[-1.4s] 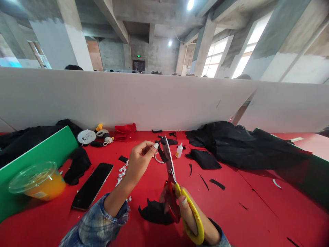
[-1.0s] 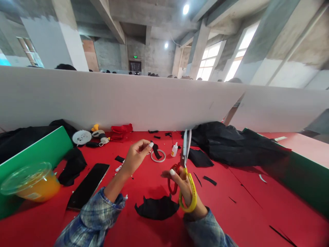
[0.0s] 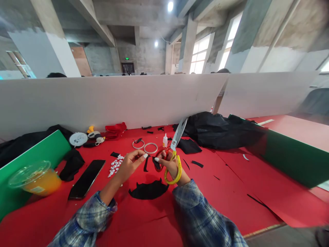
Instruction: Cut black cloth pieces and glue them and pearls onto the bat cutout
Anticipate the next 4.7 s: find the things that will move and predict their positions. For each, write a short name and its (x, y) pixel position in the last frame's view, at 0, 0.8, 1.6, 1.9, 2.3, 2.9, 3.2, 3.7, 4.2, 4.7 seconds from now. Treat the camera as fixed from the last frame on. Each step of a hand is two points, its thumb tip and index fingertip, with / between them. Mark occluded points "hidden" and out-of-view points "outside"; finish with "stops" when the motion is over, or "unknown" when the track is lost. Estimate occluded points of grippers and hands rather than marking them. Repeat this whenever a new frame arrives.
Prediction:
scissors with yellow and red handles: (173, 150) (193, 146) (163, 156) (157, 161) (168, 156) (190, 152) (193, 155) stops
narrow black cloth strip: (146, 163) (139, 162) (147, 165) (151, 177) (153, 179) (152, 180) (150, 177) (148, 175) (150, 180) (150, 181)
wider black cloth offcut: (157, 165) (173, 170) stops
left hand: (147, 155)/(146, 160) (137, 157)/(136, 159) (142, 164)/(135, 159) (150, 177)/(145, 167) (149, 177)/(147, 174) (145, 177)/(147, 180) (144, 177)/(146, 177) (143, 176)/(145, 171) (143, 181)/(146, 180) (144, 181)/(145, 183)
right hand: (155, 158)/(165, 158) (179, 148)/(188, 150) (149, 172)/(158, 168) (156, 178)/(159, 173) (165, 161)/(169, 162) (190, 154)/(194, 156) (193, 157)/(196, 156) (152, 175)/(152, 169) (155, 177)/(155, 177) (155, 177)/(152, 174)

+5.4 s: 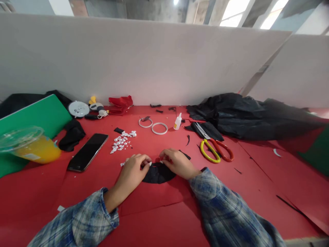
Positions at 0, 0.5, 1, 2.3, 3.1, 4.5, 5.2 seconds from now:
narrow black cloth strip: (156, 164) (154, 164) (155, 165) (159, 162) (157, 161) (151, 164) (196, 129)
left hand: (147, 163)/(150, 164) (148, 159)/(148, 158) (145, 157)/(147, 157) (162, 186)/(157, 179) (158, 184)/(154, 178) (133, 152)/(133, 152) (181, 129)/(174, 116)
right hand: (164, 160)/(160, 159) (164, 160)/(159, 158) (164, 160)/(161, 160) (174, 178)/(168, 175) (170, 176)/(167, 174) (157, 158)/(155, 160) (194, 128)/(194, 134)

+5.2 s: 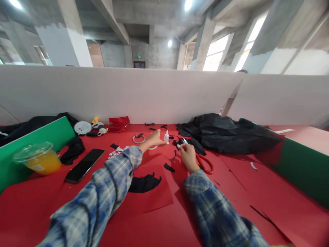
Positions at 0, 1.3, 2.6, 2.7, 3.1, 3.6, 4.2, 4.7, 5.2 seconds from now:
narrow black cloth strip: (176, 145) (136, 176) (138, 176) (138, 176) (139, 178) (139, 176) (157, 161) (151, 195) (152, 195)
small white glue bottle: (167, 138) (120, 153) (122, 157) (126, 159) (130, 162) (135, 162) (141, 168) (144, 167) (145, 167)
left hand: (167, 145)/(162, 134) (123, 152)/(118, 147) (126, 158)/(123, 153) (128, 158)/(127, 154) (133, 158)/(131, 155) (138, 161)/(134, 158) (143, 167)/(139, 164) (147, 167)/(145, 163) (148, 169)/(146, 165)
right hand: (177, 144)/(177, 149) (143, 172)/(142, 175) (146, 163)/(146, 165) (154, 158)/(153, 160) (147, 173)/(145, 174) (149, 170)/(150, 169) (163, 164)/(163, 165) (157, 194)/(156, 201) (156, 194)/(156, 201)

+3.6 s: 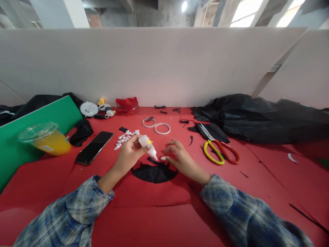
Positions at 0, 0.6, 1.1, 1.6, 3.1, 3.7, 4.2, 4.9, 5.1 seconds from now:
narrow black cloth strip: (154, 162) (175, 147) (169, 183) (169, 183) hidden hidden hidden hidden hidden
small white glue bottle: (148, 147) (155, 153) (159, 152) (160, 152) (160, 153) (155, 154) (160, 153) (154, 149) (154, 150)
left hand: (153, 146)/(148, 142) (159, 152)/(153, 149) (163, 153)/(159, 148) (164, 154)/(162, 151) (165, 155)/(162, 151) (160, 154)/(156, 152) (165, 155)/(159, 152) (155, 145)/(152, 145) (158, 148)/(153, 145)
right hand: (164, 156)/(164, 155) (181, 150)/(181, 151) (174, 181)/(174, 189) stops

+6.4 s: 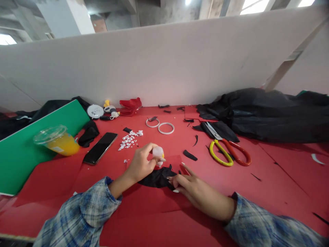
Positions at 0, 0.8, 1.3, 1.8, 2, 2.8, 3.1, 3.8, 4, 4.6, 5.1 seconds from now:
small white glue bottle: (159, 155) (153, 157) (160, 155) (160, 154) (156, 154) (153, 156) (151, 156) (153, 156) (148, 155) stops
left hand: (159, 156)/(159, 156) (158, 155)/(156, 154) (164, 156)/(160, 154) (162, 152)/(158, 151) (162, 153)/(158, 152) (159, 157)/(156, 155) (156, 157)/(154, 155) (151, 156)/(150, 155) (151, 156)/(149, 154) (150, 154)/(148, 153) (149, 154)/(147, 152)
right hand: (176, 184)/(175, 194) (176, 184)/(175, 193) (177, 183)/(175, 192) (176, 184)/(175, 192) (176, 184)/(175, 192) (174, 182)/(169, 187) stops

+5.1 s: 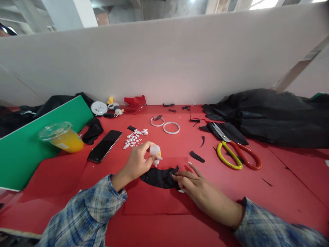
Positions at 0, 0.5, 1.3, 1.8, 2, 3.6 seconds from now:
small white glue bottle: (156, 154) (169, 155) (173, 155) (165, 156) (157, 154) hidden
left hand: (157, 153)/(155, 152) (171, 157)/(169, 154) (173, 157)/(171, 154) (167, 156)/(164, 154) (162, 155)/(160, 154) unknown
right hand: (182, 184)/(175, 187) (182, 185)/(176, 190) (182, 185)/(175, 189) (182, 185)/(175, 189) (182, 184)/(174, 188) (173, 159)/(176, 162)

